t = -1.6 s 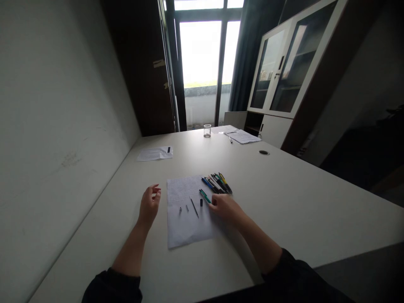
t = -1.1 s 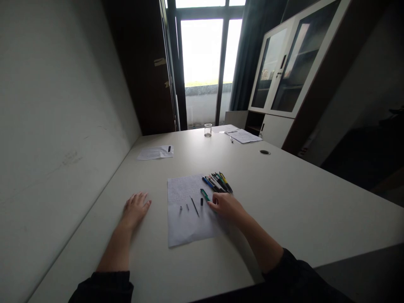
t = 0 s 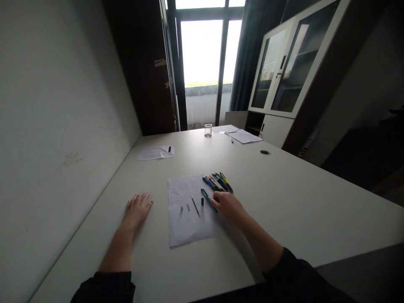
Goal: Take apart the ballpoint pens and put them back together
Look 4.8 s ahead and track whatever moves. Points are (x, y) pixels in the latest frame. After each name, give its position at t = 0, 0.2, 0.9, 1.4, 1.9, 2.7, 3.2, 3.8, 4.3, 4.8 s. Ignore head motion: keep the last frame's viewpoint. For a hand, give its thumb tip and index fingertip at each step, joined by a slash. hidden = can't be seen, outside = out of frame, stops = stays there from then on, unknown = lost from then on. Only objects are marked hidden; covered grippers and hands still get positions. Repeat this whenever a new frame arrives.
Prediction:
green pen barrel: (208, 199) (208, 199) (208, 198) (209, 198) (205, 182) (189, 207) (178, 196) (182, 200) stops
black pen grip sleeve: (203, 202) (203, 202) (203, 202) (203, 202) (203, 202) (203, 202) (203, 202) (198, 194) (197, 196) (197, 197)
left hand: (151, 202)/(148, 195) (151, 203)/(148, 195) (150, 203)/(148, 195) (151, 203)/(149, 195) (153, 199)/(152, 191) (186, 212)/(190, 206) (175, 203)/(178, 199) (178, 206)/(185, 199) stops
right hand: (211, 198)/(215, 203) (210, 199)/(215, 203) (209, 203)/(214, 204) (211, 204)/(215, 205) (210, 191)/(211, 193) (197, 209)/(193, 206) (201, 203)/(199, 196) (205, 195)/(202, 194) (203, 196)/(201, 195) (203, 196)/(201, 197)

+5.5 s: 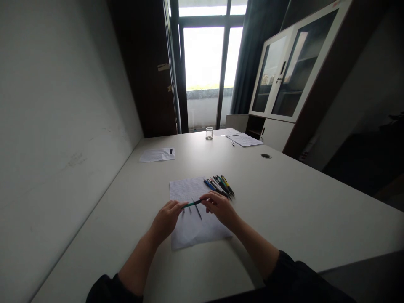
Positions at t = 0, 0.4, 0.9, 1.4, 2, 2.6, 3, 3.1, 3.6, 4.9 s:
green pen barrel: (187, 205) (187, 205) (185, 205) (178, 200) (177, 201) (177, 200) (179, 202) (179, 203) (182, 204) (178, 201)
black pen grip sleeve: (197, 202) (196, 203) (192, 204) (184, 196) (183, 197) (182, 196) (184, 198) (186, 200) (188, 202) (184, 198)
thin ink refill: (198, 211) (198, 211) (198, 211) (197, 208) (199, 216) (200, 208) (204, 198) (203, 195) (197, 198) hidden
left hand: (182, 210)/(190, 203) (182, 210)/(190, 203) (182, 210)/(189, 204) (176, 206)/(181, 198) (175, 206)/(181, 199) (175, 206)/(181, 199) (176, 207)/(182, 201) (177, 207)/(183, 202) (180, 207)/(185, 204) (175, 206)/(181, 200)
right hand: (203, 202)/(201, 201) (202, 204)/(200, 202) (199, 207)/(196, 203) (201, 213)/(197, 214) (202, 212)/(202, 215) (203, 208)/(199, 211) (207, 195)/(207, 194) (211, 192)/(210, 191) (206, 194)/(205, 194) (189, 211)/(186, 206)

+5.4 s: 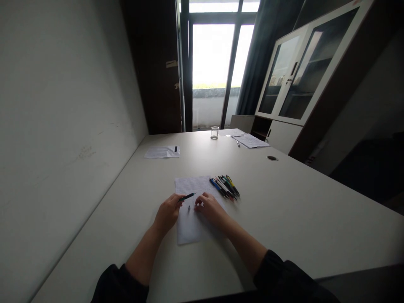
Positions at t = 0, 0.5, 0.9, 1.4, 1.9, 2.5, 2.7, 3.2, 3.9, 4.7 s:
silver pen tip cone: (189, 208) (189, 208) (189, 208) (189, 208) (189, 208) (194, 203) (198, 195) (195, 197) (196, 200) (199, 199)
right hand: (196, 209)/(196, 204) (202, 193)/(202, 192) (201, 194)/(201, 192) (199, 197)/(199, 197) (194, 203)/(192, 199) (195, 203)/(193, 203) (199, 195)/(198, 194) (197, 198)/(195, 197) (197, 200)/(196, 197) (199, 201)/(199, 200)

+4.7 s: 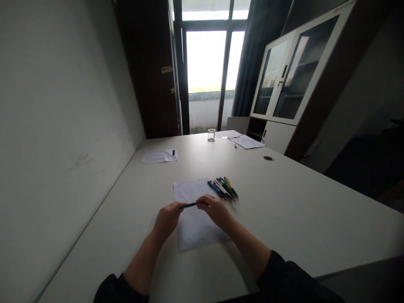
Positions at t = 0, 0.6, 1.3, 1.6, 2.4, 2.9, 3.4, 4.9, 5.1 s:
green pen barrel: (187, 205) (188, 206) (189, 206) (188, 206) (189, 205) (205, 197) (218, 190) (222, 187) (223, 187)
black pen grip sleeve: (193, 204) (194, 205) (194, 204) (194, 205) (201, 207) (206, 204) (212, 201) (214, 197) (213, 195)
silver pen tip cone: (198, 203) (199, 204) (200, 204) (199, 205) (208, 213) (215, 219) (209, 209) (209, 203) (208, 201)
left hand: (182, 209)/(188, 205) (183, 210)/(189, 206) (183, 210)/(189, 206) (182, 210)/(188, 206) (181, 208)/(181, 203) (180, 204)/(178, 198) (172, 200)/(173, 198) (175, 202)/(177, 202) (175, 203)/(177, 203)
right hand: (198, 204)/(197, 204) (199, 203)/(200, 209) (199, 206)/(198, 204) (199, 206)/(198, 209) (199, 210)/(198, 211) (203, 202)/(202, 188) (216, 190)/(221, 175) (221, 187)/(228, 175) (217, 188)/(222, 185)

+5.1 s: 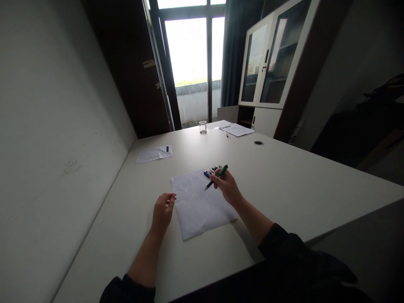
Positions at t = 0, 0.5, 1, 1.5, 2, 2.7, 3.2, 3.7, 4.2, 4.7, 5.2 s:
green pen barrel: (218, 175) (203, 179) (201, 181) (201, 180) (202, 180) (201, 180) (211, 171) (216, 171) (223, 167) (229, 166) (237, 167)
black pen grip sleeve: (210, 183) (196, 181) hidden hidden hidden hidden hidden hidden hidden hidden (240, 178)
silver pen tip cone: (206, 189) (191, 184) (193, 193) (193, 192) (194, 191) (194, 192) (204, 188) hidden hidden hidden (242, 183)
left hand: (175, 197)/(177, 196) (183, 206)/(180, 196) (181, 206)/(184, 199) (181, 206)/(184, 199) (181, 206)/(184, 199) (180, 206)/(183, 199) (180, 206)/(183, 199) (179, 207)/(178, 195) (178, 207)/(176, 194) (178, 207)/(177, 195) (173, 204)/(173, 194)
right hand: (213, 176)/(218, 173) (200, 176)/(193, 180) (192, 187)/(196, 190) (193, 187)/(196, 190) (193, 187)/(196, 190) (194, 187)/(197, 191) (203, 174)/(205, 180) (212, 175)/(216, 162) (221, 172)/(223, 159) (226, 169)/(228, 156) (235, 167)/(235, 157)

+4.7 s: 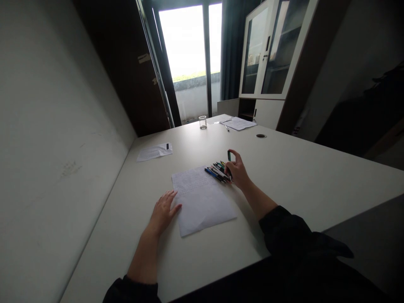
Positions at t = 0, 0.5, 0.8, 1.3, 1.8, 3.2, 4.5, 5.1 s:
green pen barrel: (230, 161) (238, 161) (239, 163) (235, 164) (238, 165) (238, 166) hidden hidden
right hand: (227, 164)/(229, 151) (236, 162)/(236, 151) (235, 163)/(236, 153) (232, 163)/(232, 155) (234, 164)/(235, 154) (235, 165)/(235, 156) (216, 168)/(215, 163) (212, 173)/(212, 165)

